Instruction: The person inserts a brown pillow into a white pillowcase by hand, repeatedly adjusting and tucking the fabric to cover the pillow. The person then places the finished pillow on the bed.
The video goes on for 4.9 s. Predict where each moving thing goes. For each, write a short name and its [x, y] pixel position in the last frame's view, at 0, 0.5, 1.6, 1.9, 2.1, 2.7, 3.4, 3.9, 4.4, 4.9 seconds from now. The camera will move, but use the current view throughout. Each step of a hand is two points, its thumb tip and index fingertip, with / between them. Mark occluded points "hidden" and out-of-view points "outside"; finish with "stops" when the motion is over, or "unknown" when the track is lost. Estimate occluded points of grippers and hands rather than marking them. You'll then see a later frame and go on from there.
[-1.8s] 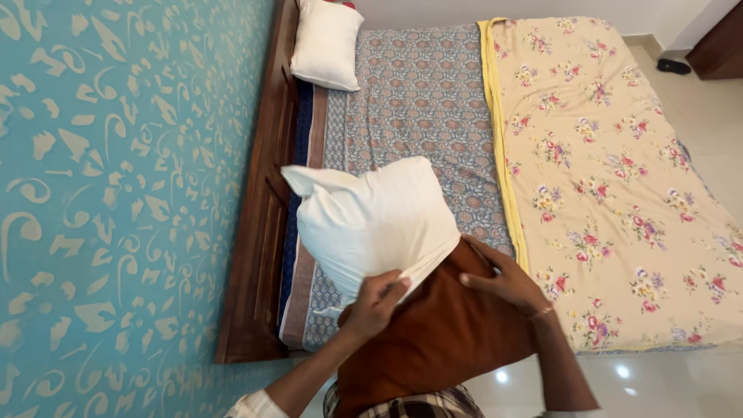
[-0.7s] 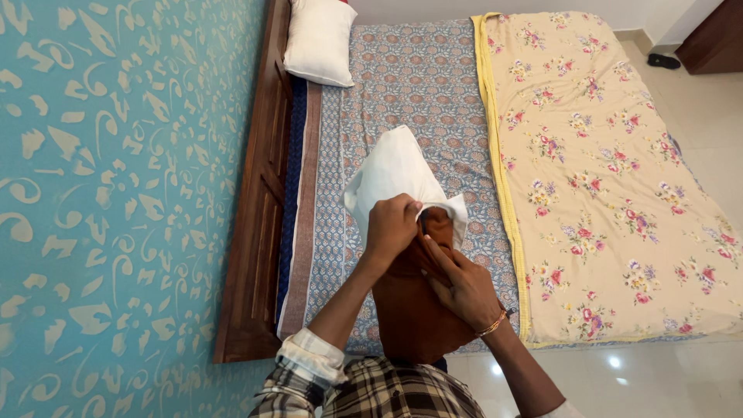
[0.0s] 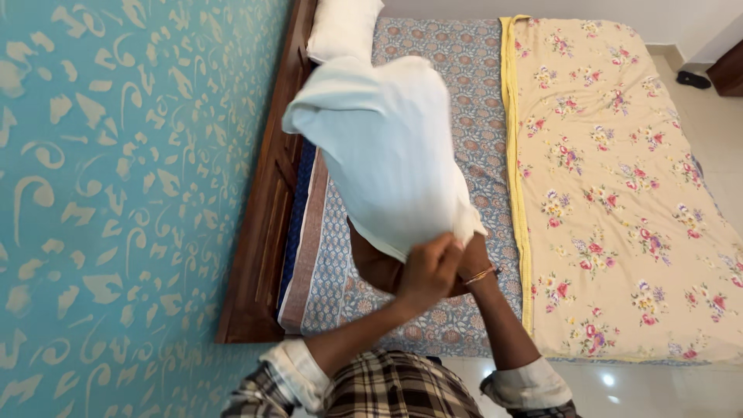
brown pillow: [381, 265] [440, 300] [404, 327] [419, 340] [428, 355] [423, 342] [431, 349] [441, 372] [448, 380] [458, 381]
white pillowcase: [389, 157] [331, 228] [417, 225] [431, 236] [441, 249] [426, 239] [437, 245] [407, 270] [415, 264] [402, 265]
left hand: [460, 244]/[455, 264] [409, 229]/[390, 241] [391, 214]/[383, 198] [388, 239]/[396, 234] [403, 298]/[413, 297] [409, 276]/[413, 275] [389, 244]/[391, 250] [454, 203]/[448, 195] [434, 224]/[424, 213] [414, 278]/[418, 278]
right hand: [440, 240]/[444, 239] [498, 252]/[463, 239] [456, 303]/[467, 287] [473, 321]/[489, 297] [482, 333]/[498, 311] [459, 250]/[454, 245] [482, 232]/[496, 209] [427, 262]/[455, 213] [459, 241]/[451, 234] [448, 258]/[451, 252]

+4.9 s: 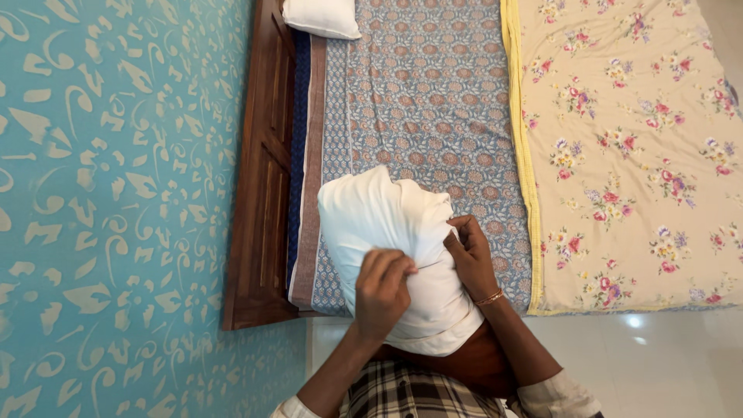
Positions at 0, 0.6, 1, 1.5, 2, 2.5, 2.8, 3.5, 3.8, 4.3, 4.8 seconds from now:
brown pillow: [459, 366] [440, 356] [437, 334] [436, 333] [446, 335] [446, 319] [449, 318] [442, 315] [444, 320] [440, 323] [436, 320]
white pillowcase: [395, 250] [424, 214] [431, 206] [430, 213] [446, 207] [428, 205] [428, 205] [423, 202] [405, 212] [403, 215] [416, 215]
left hand: [406, 265]/[409, 265] [391, 140]/[390, 149] [441, 213]/[438, 212] [431, 190]/[427, 187] [453, 229]/[458, 227] [446, 239]/[449, 240] [446, 233]/[443, 234] [429, 231]/[428, 227] [411, 243]/[409, 246] [417, 257]/[411, 256] [410, 248]/[408, 242]
right hand: [445, 236]/[448, 229] [461, 167]/[458, 174] [465, 196]/[468, 205] [463, 196]/[472, 195] [486, 117]/[479, 110] [482, 216]/[486, 194] [479, 221]/[474, 216] [463, 250]/[453, 253] [449, 231]/[446, 234] [436, 253]/[434, 247] [438, 258]/[437, 254]

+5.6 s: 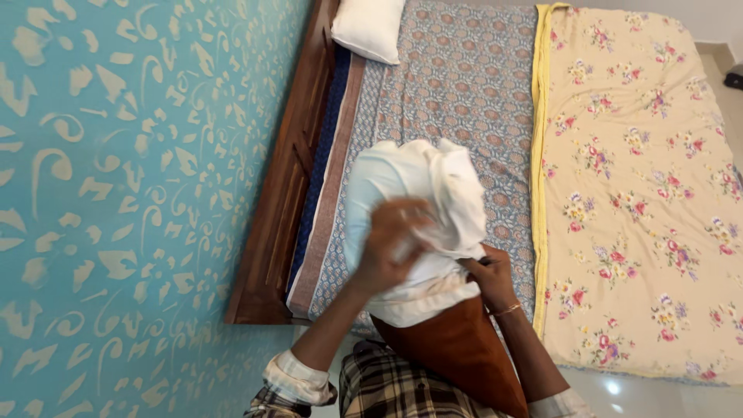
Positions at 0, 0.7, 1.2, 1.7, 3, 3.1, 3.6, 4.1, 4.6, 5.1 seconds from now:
brown pillow: [450, 343] [446, 366] [455, 378] [452, 370] [347, 295] [358, 296] [365, 285] [370, 293] [371, 280] [371, 283]
white pillowcase: [416, 226] [457, 238] [457, 254] [459, 251] [428, 229] [427, 231] [407, 224] [401, 224] [403, 207] [410, 212]
left hand: [429, 248]/[425, 229] [421, 206]/[421, 187] [407, 257]/[408, 265] [399, 282]/[407, 279] [443, 247]/[425, 214] [440, 244]/[419, 214] [413, 250]/[397, 223] [398, 259]/[389, 258] [398, 218]/[395, 214] [399, 233]/[405, 226]
right hand: [461, 259]/[459, 256] [476, 273]/[470, 269] [477, 270]/[471, 266] [472, 272]/[466, 268] [456, 225]/[460, 223] [451, 219]/[454, 219] [423, 223]/[424, 220] [416, 233]/[414, 230] [396, 304]/[389, 303] [412, 218]/[414, 215]

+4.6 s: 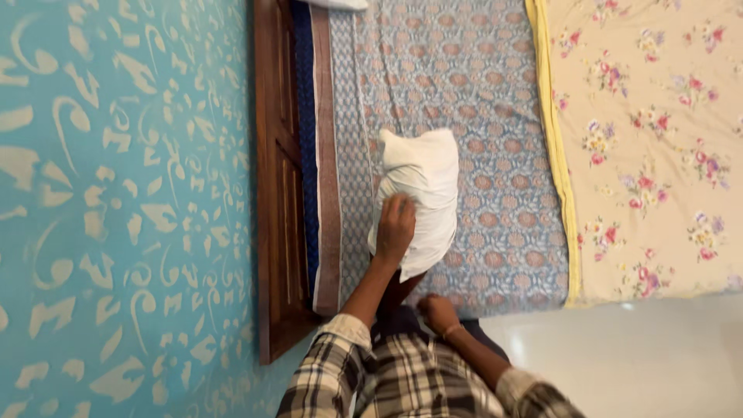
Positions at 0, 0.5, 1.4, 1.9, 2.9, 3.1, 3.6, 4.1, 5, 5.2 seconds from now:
brown pillow: [397, 290] [398, 293] [394, 296] [385, 283] [396, 308] [396, 302] [391, 304] [379, 299] [371, 303] [373, 303]
white pillowcase: [418, 200] [427, 204] [431, 214] [441, 223] [419, 221] [416, 214] [399, 221] [395, 211] [398, 219] [402, 218]
left hand: [414, 213]/[410, 210] [418, 230]/[424, 221] [424, 237]/[424, 232] [428, 265]/[428, 262] [424, 220]/[420, 211] [406, 240]/[395, 227] [391, 264]/[388, 263] [374, 234]/[364, 228] [377, 238]/[361, 231] [381, 266]/[369, 254]
right hand: [424, 300]/[416, 300] [430, 210]/[432, 207] [436, 257]/[433, 254] [452, 262]/[453, 257] [426, 242]/[431, 238] [422, 234]/[428, 232] [416, 233]/[417, 232] [400, 229]/[401, 221] [412, 261]/[410, 258] [415, 257]/[415, 256]

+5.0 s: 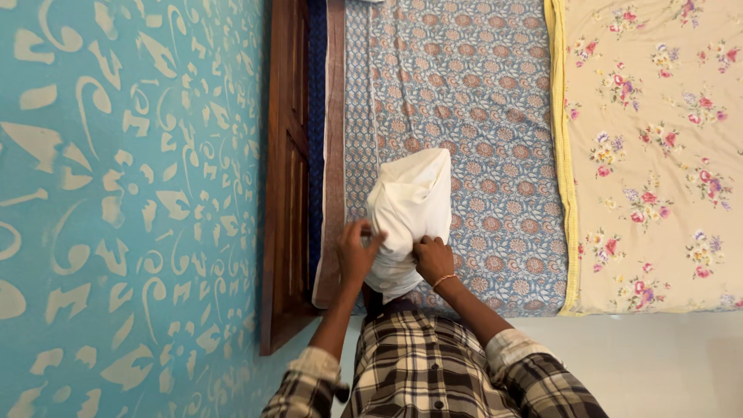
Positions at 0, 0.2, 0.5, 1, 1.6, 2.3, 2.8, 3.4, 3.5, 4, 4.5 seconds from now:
brown pillow: [377, 297] [378, 298] [391, 293] [394, 288] [486, 362] [525, 394] [520, 378] [524, 386] [528, 382] [528, 378] [498, 353]
white pillowcase: [409, 215] [411, 214] [406, 209] [403, 199] [490, 213] [530, 243] [519, 251] [530, 250] [527, 246] [551, 231] [542, 195]
left hand: [387, 233]/[371, 225] [389, 261]/[378, 248] [386, 252]/[382, 248] [396, 244]/[387, 232] [395, 239]/[389, 210] [522, 338]/[512, 339] [563, 311]/[558, 300] [560, 304]/[549, 293] [555, 313]/[546, 314] [561, 328]/[526, 278] [460, 275]/[467, 256]
right hand: [419, 258]/[417, 254] [422, 254]/[422, 253] [421, 244]/[420, 244] [413, 225]/[413, 220] [579, 267]/[546, 267] [571, 317]/[579, 281] [548, 309]/[541, 293] [532, 320]/[533, 298] [532, 313]/[538, 291] [540, 306]/[548, 281] [622, 300]/[640, 259]

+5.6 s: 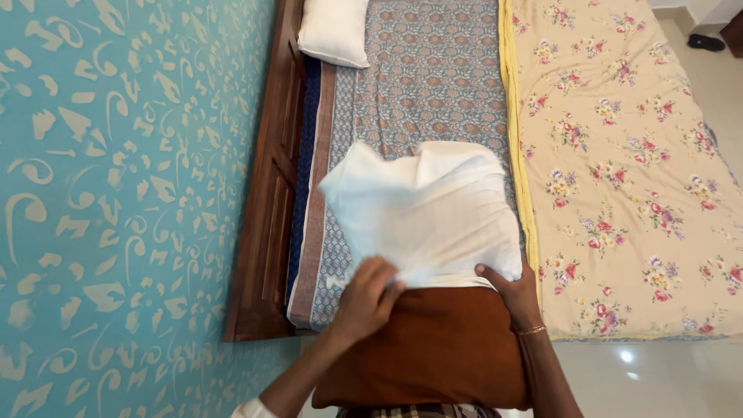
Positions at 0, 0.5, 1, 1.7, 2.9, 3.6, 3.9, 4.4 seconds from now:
brown pillow: [430, 337] [441, 348] [430, 341] [448, 340] [437, 353] [437, 326] [437, 283] [413, 301]
white pillowcase: [427, 218] [416, 226] [423, 214] [450, 205] [447, 233] [435, 216] [454, 194] [444, 219]
left hand: [401, 285]/[397, 277] [422, 307]/[432, 306] [465, 263]/[469, 260] [415, 238]/[403, 246] [412, 278]/[409, 283] [375, 235]/[370, 250] [403, 222]/[386, 199] [476, 280]/[475, 279]
right hand: [480, 269]/[487, 258] [461, 284]/[488, 247] [461, 274]/[487, 242] [480, 282]/[461, 274] [498, 289]/[491, 289] [503, 294]/[489, 280] [497, 265]/[499, 254] [460, 259]/[476, 244]

